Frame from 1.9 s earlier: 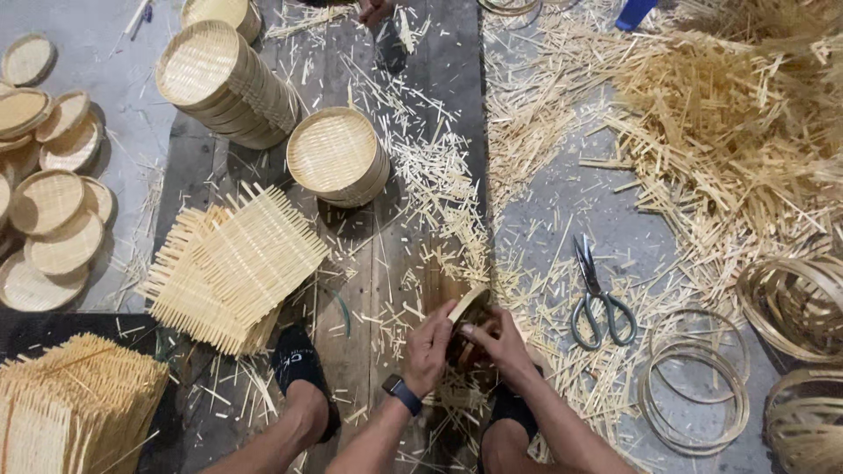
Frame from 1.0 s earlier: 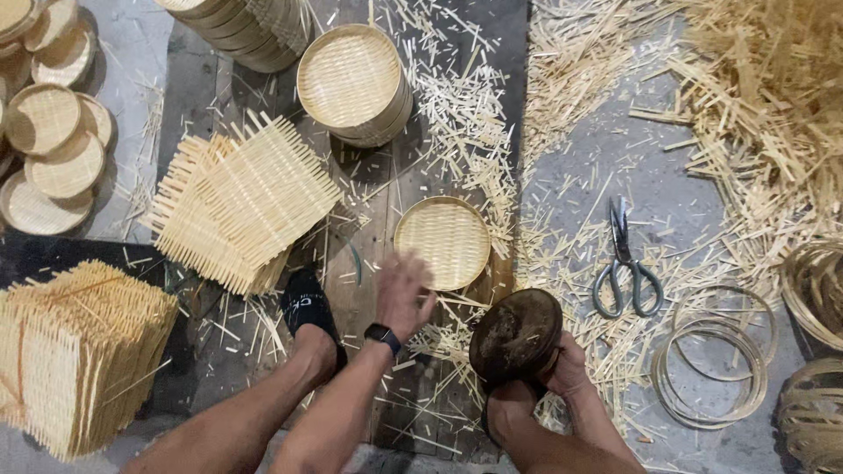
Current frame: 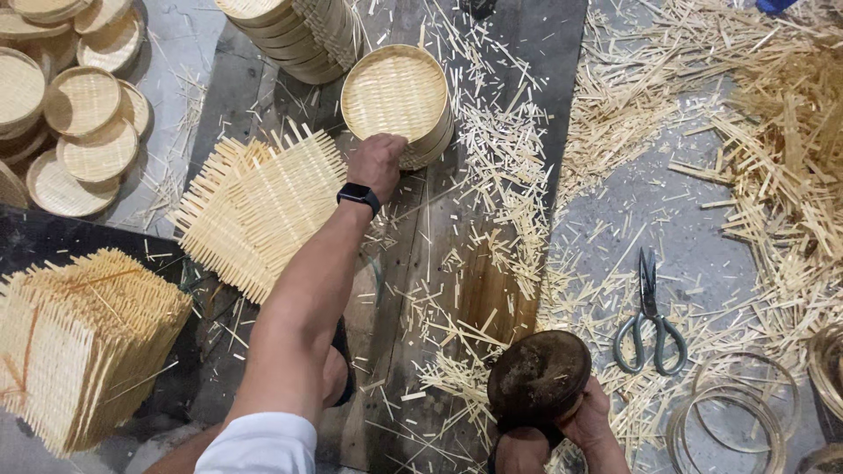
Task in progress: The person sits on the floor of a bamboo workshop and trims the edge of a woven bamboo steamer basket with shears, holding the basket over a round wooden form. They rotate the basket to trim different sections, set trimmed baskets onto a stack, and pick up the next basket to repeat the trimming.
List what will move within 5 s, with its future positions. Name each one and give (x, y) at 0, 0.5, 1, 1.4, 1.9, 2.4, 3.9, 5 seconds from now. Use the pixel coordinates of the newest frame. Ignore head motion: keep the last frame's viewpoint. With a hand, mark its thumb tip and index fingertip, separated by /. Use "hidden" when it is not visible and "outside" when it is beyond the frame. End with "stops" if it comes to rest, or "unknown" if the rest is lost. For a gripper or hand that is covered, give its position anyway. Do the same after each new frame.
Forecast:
round woven bamboo basket: (394, 95) (395, 112) stops
dark round wooden form: (539, 378) (490, 303) (477, 310) hidden hidden hidden hidden hidden
square woven bamboo mat: (290, 200) (298, 193) (413, 207) (478, 304) (467, 315) (477, 319) stops
thin bamboo ring: (724, 438) (724, 438) (724, 438) (724, 438) (724, 438) (726, 462) outside (508, 333)
left hand: (390, 154)/(400, 149) (330, 230)/(315, 209) (400, 295)/(400, 297) (437, 318)/(426, 301) (413, 307)/(409, 300) (358, 287)/(342, 269) (517, 314)/(523, 392) (445, 236)/(434, 263)
right hand: (579, 373)/(553, 363) (517, 317)/(506, 311) (538, 323)/(525, 323) (516, 323)/(520, 318) (505, 331)/(523, 322) (672, 462)/(688, 464) (507, 425)/(521, 420) (606, 279)/(601, 313)

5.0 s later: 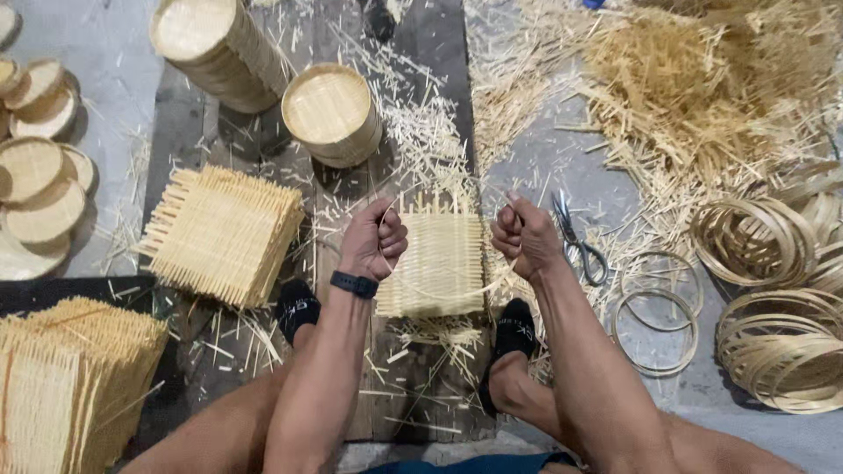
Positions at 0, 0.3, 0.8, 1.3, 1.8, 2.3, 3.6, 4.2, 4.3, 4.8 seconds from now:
square woven bamboo mat: (432, 261) (432, 261) (432, 261) (432, 261) (432, 261) (449, 262) (437, 267) (440, 271) (438, 270) (444, 267)
thin bamboo ring: (449, 246) (434, 237) (428, 263) (428, 266) (428, 264) (435, 253) hidden hidden hidden hidden
metal shears with dark green handles: (574, 242) (574, 242) (574, 242) (574, 242) (574, 242) (574, 242) (567, 244) (514, 282) (482, 289) (504, 278)
left hand: (387, 196)/(383, 218) (373, 217)/(389, 224) (389, 267)/(384, 260) (389, 268)/(382, 262) (398, 265)/(392, 257) (435, 237)/(435, 236) (432, 296)/(419, 272) (457, 301)/(438, 249) (458, 297)/(431, 247) (463, 301)/(446, 247)
right hand: (512, 194)/(516, 221) (492, 225)/(488, 226) (473, 263)/(479, 254) (473, 262)/(478, 254) (465, 273)/(474, 257) (416, 325)/(415, 278) (562, 277)/(579, 260) (498, 295)/(503, 303) (477, 299)/(484, 311) (512, 297)/(534, 282)

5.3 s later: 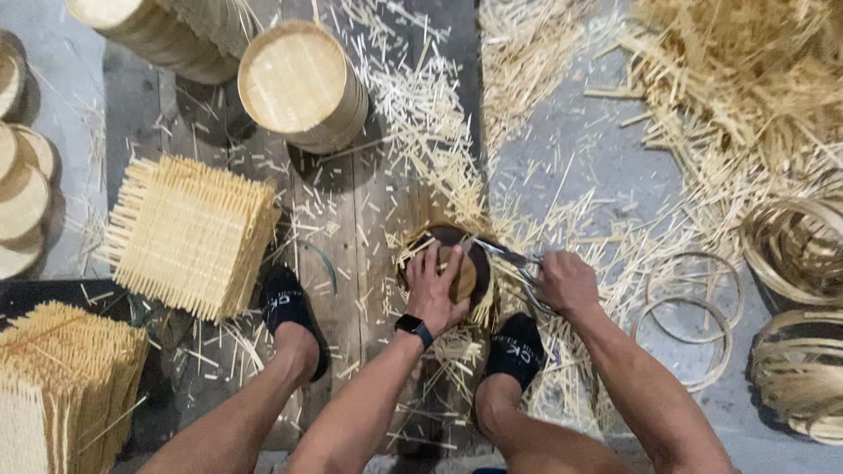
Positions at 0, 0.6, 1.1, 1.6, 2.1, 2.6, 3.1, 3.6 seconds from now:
metal shears with dark green handles: (519, 262) (498, 252) (503, 247) (515, 253) (518, 250) (505, 249) (505, 251) (518, 256)
left hand: (467, 303)/(460, 247) (453, 310)/(469, 258) (465, 300)/(456, 249) (459, 304)/(445, 249) (464, 296)/(445, 239) (450, 313)/(470, 256) (467, 303)/(462, 246) (470, 302)/(455, 245)
right hand: (538, 271)/(550, 263) (520, 265)/(537, 257) (527, 263)/(542, 253) (532, 259)/(543, 253) (529, 260)/(546, 246) (534, 262)/(547, 253) stops

